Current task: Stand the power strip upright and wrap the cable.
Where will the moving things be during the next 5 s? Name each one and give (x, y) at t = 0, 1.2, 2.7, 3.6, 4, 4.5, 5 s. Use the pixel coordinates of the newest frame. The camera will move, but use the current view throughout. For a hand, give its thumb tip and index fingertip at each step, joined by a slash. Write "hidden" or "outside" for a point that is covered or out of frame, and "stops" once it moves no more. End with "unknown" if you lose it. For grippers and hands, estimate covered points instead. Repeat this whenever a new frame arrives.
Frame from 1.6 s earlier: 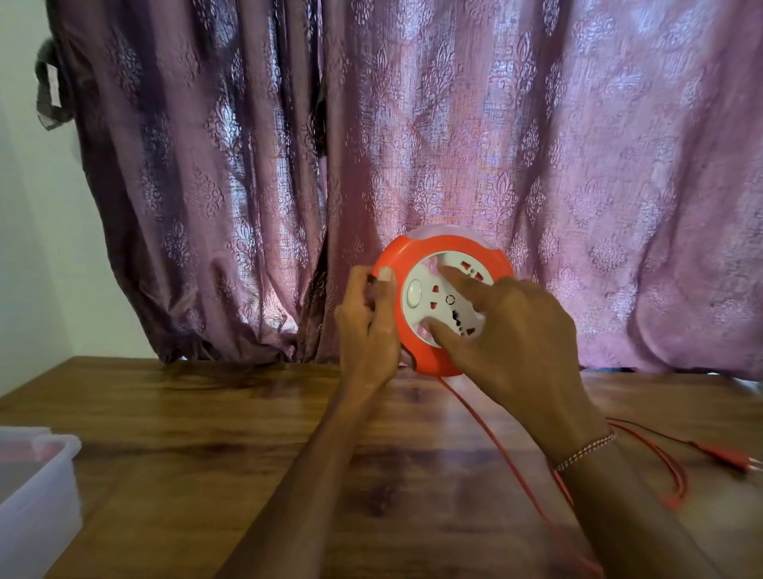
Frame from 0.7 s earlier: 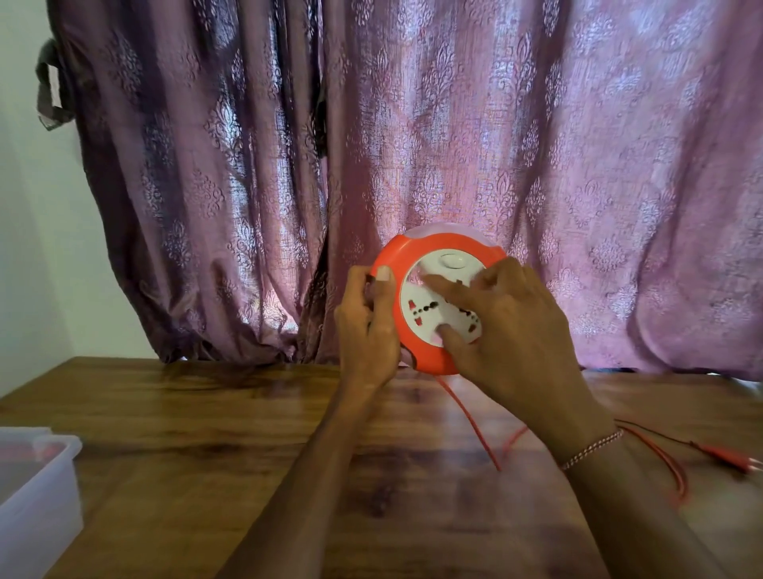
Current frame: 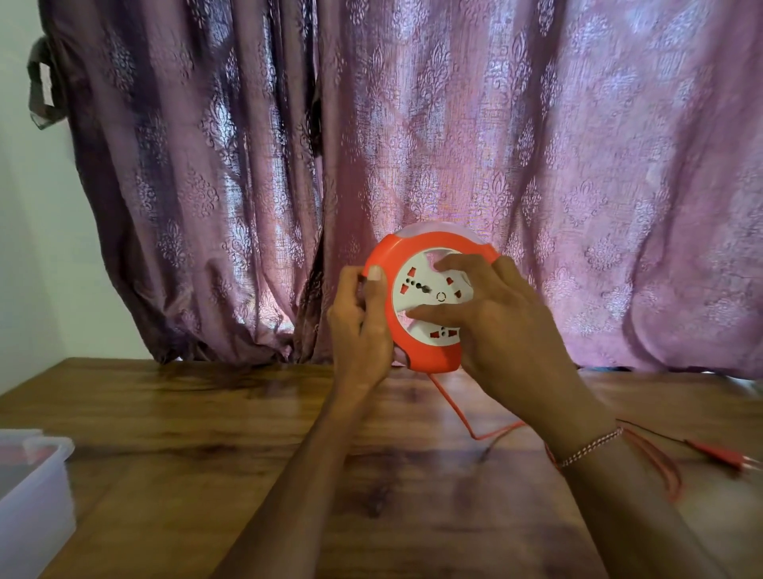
right hand: (460, 330)/(411, 311) (439, 327)/(409, 303) (422, 329)/(438, 263) (442, 327)/(413, 295) (432, 306)/(441, 267) (450, 324)/(414, 309) (428, 328)/(426, 267)

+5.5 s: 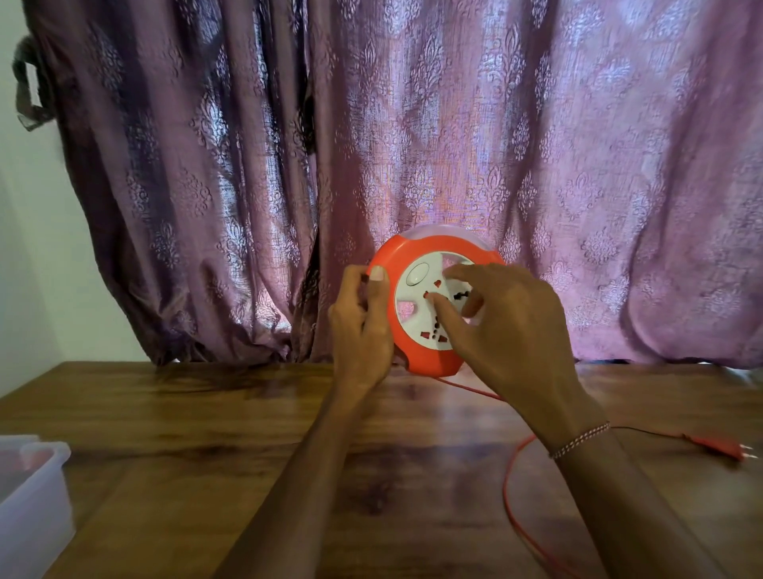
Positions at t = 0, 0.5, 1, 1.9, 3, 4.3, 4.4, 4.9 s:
right hand: (436, 295)/(448, 273) (459, 317)/(413, 299) (412, 315)/(445, 254) (445, 329)/(414, 284) (434, 327)/(419, 267) (414, 324)/(439, 259) (413, 322)/(440, 259) (462, 321)/(413, 318)

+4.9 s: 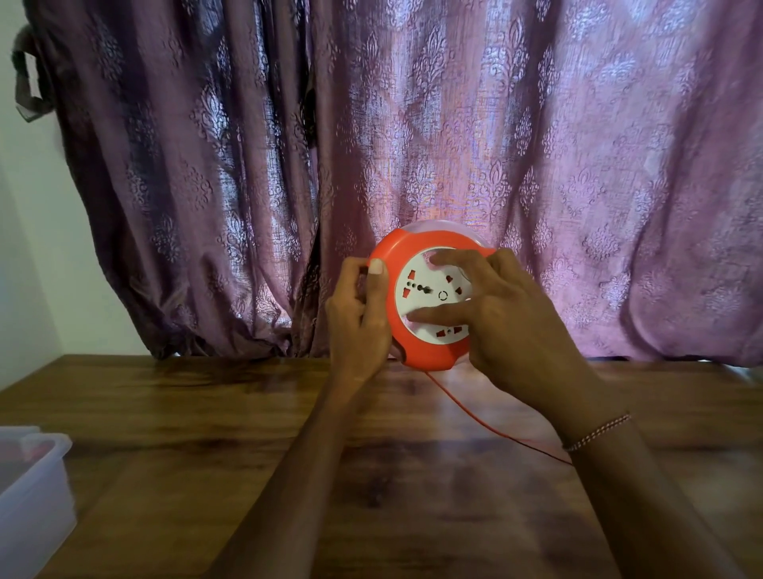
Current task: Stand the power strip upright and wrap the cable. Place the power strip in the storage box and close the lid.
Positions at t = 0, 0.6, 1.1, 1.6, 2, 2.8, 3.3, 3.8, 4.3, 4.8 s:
round orange and white power strip reel with cable: (436, 296) (442, 299) (439, 299) (441, 300) (443, 303) (444, 306) (447, 310) (434, 303) (435, 312) (377, 326)
left hand: (375, 260)/(381, 281) (380, 262)/(387, 280) (377, 261)/(384, 280) (379, 261)/(384, 283) (384, 263)/(389, 284) (385, 264)/(390, 286) (388, 263)/(393, 288) (369, 263)/(376, 288) (363, 270)/(372, 292) (242, 313)/(216, 295)
right hand: (462, 315)/(413, 312) (421, 292)/(448, 254) (461, 325)/(411, 307) (413, 315)/(437, 254) (430, 303)/(447, 273) (446, 338)/(421, 283) (415, 328)/(441, 267) (439, 290)/(454, 261) (431, 334)/(434, 309) (380, 343)/(385, 320)

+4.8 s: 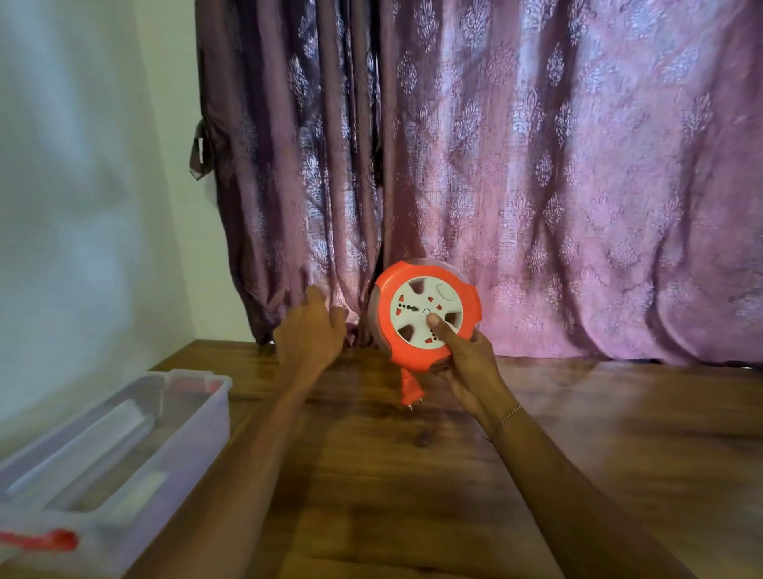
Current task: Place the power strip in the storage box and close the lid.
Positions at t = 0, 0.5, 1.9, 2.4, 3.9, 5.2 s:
round orange and white power strip reel with cable: (426, 313) (420, 320) (423, 330) (409, 397) hidden (407, 398)
clear plastic storage box with red latches: (113, 472) (106, 471) (419, 412) (424, 413) (414, 414) (414, 414)
clear plastic box lid: hidden (40, 481) (40, 481) (40, 481) (10, 487) (359, 313)
left hand: (336, 304)/(319, 292) (257, 387)/(247, 384) (344, 370)/(349, 383) (350, 365)/(363, 370) outside (303, 296)/(302, 292)
right hand: (427, 321)/(431, 311) (422, 331)/(427, 317) (439, 310)/(437, 312) (420, 382)/(420, 380) (70, 424)/(99, 398) (416, 305)/(412, 304)

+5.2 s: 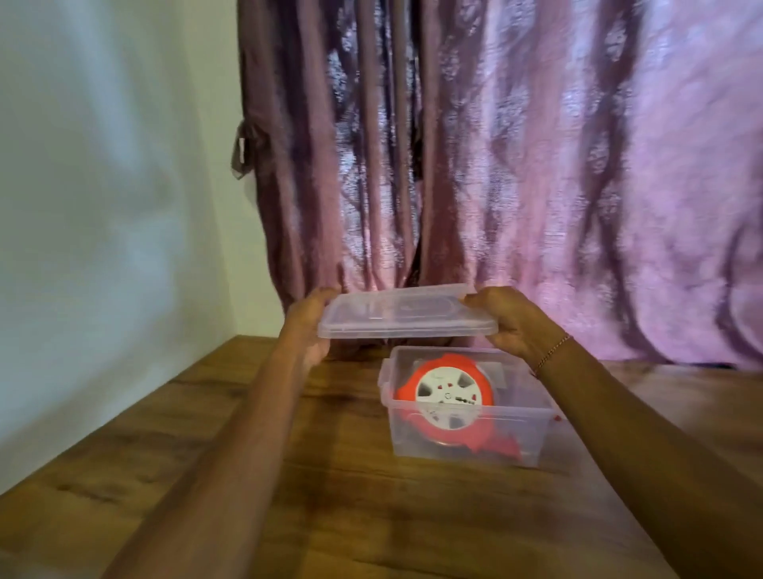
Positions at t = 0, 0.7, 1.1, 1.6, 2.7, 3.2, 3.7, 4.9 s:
round orange and white power strip reel with cable: (447, 400) (447, 400) (447, 400) (447, 400) (447, 400) (450, 395) (399, 391) (62, 451)
clear plastic storage box with red latches: (467, 408) (467, 408) (467, 408) (467, 408) (456, 418) (456, 417) (409, 408) (103, 457)
clear plastic box lid: (405, 312) (466, 370) (465, 375) (467, 375) (466, 373) (466, 372) (409, 368) (42, 426)
left hand: (344, 293)/(342, 289) (397, 358)/(409, 346) (398, 367)/(403, 351) (400, 362)/(398, 357) (413, 383)/(403, 368) (407, 379)/(391, 352) (399, 408)/(345, 360) (75, 459)/outside
right hand: (460, 303)/(455, 302) (532, 356)/(519, 354) (535, 363)/(517, 362) (530, 363)/(519, 366) (538, 373)/(525, 362) (537, 372)/(525, 363) (458, 364)/(471, 356) (133, 387)/(150, 386)

